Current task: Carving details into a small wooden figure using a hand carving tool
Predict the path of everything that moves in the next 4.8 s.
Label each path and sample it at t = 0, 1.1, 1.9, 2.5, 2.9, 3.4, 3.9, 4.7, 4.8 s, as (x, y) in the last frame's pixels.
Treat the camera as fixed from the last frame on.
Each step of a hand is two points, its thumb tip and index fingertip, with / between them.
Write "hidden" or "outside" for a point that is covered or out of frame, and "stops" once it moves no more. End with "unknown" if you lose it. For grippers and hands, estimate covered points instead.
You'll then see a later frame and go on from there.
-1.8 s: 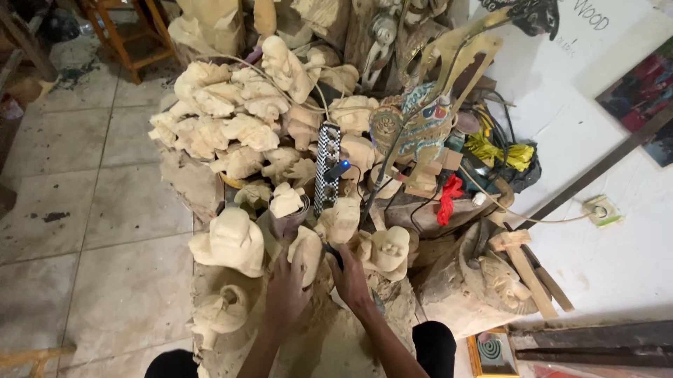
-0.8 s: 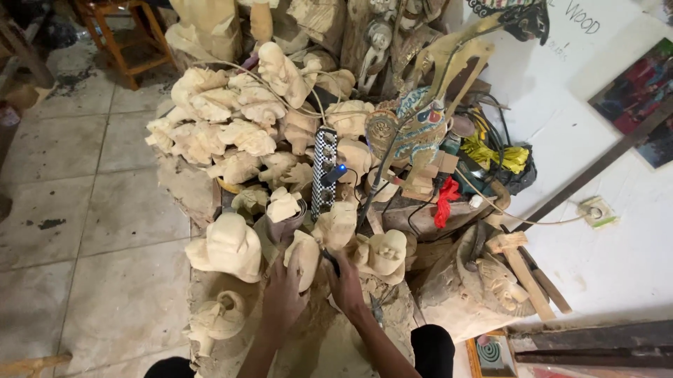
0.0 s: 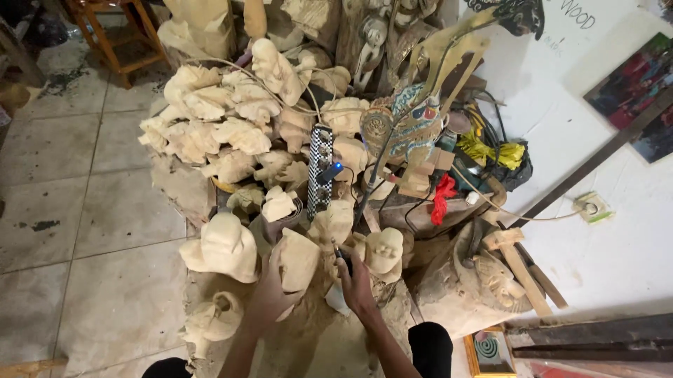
black-handled carving tool: (344, 258) (336, 263) (327, 264) (329, 266) (338, 263) (331, 265) stops
left hand: (306, 291)/(285, 240) (315, 269)/(286, 228) (313, 269)/(283, 225) (313, 269)/(284, 226) (312, 269)/(283, 226) (316, 270)/(286, 228) (314, 272)/(287, 229) (316, 278)/(291, 232) (316, 277)/(292, 231)
right hand: (340, 260)/(336, 248) (330, 259)/(328, 251) (321, 267)/(321, 262) (323, 262)/(322, 257) (331, 259)/(329, 251) (324, 263)/(323, 260) stops

